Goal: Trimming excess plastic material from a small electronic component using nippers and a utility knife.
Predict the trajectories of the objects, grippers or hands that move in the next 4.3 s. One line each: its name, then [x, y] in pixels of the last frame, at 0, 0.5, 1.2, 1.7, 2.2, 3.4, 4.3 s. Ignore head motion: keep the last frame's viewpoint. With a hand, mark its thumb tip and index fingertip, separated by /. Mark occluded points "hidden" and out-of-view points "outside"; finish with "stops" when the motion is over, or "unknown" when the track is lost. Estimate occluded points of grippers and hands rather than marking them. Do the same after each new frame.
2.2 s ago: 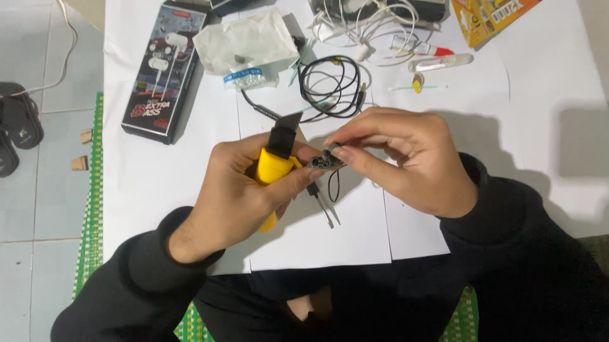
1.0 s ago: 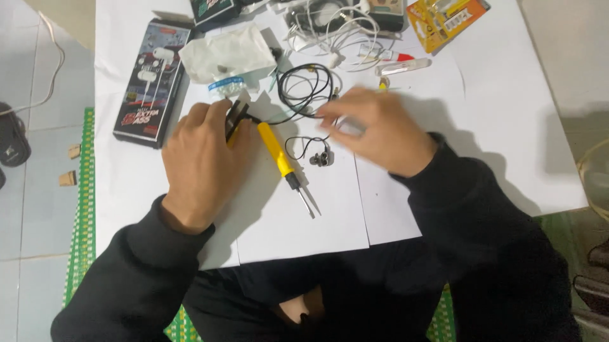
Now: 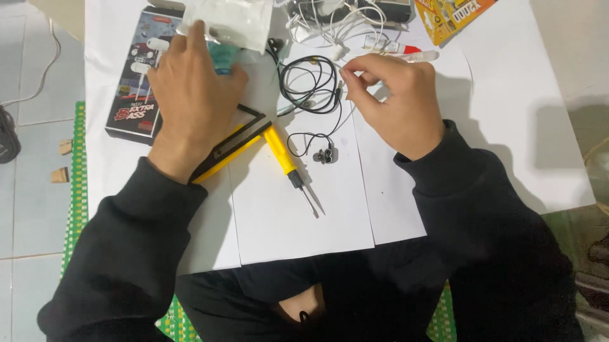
clear and teal bag of cotton swabs: [224, 55] [175, 27] [306, 79] [298, 91] [307, 97] [293, 87] [292, 89]
white plastic pouch: [230, 21] [242, 14] [235, 13] stops
teal cotton swab: hidden hidden hidden hidden hidden [357, 52] [350, 79]
left hand: [233, 67]/[199, 21] [162, 54]/[151, 15] [283, 107]/[292, 81] [290, 112]/[294, 77] [293, 114]/[293, 89] [285, 111]/[279, 74] [283, 112]/[284, 74]
right hand: [350, 75]/[349, 70] [355, 68]/[356, 64] [344, 97]/[344, 69] [331, 108]/[326, 82] [334, 96]/[332, 84] [374, 45]/[383, 36] [386, 50]/[390, 37]

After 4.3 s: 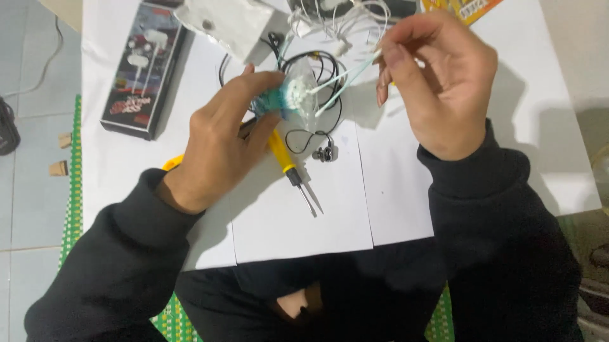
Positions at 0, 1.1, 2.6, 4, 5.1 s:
clear and teal bag of cotton swabs: [287, 95] [294, 108] [220, 60] [216, 56] [216, 56]
teal cotton swab: [348, 83] [340, 138] [353, 78] [347, 100] [339, 150]
left hand: [280, 116]/[279, 79] [289, 125]/[284, 95] [213, 74]/[207, 26] [312, 157]/[317, 144] [310, 172]/[311, 158]
right hand: [386, 53]/[391, 40] [331, 104]/[329, 95] [359, 84]/[352, 76] [352, 101]/[361, 88] [361, 152]/[358, 132]

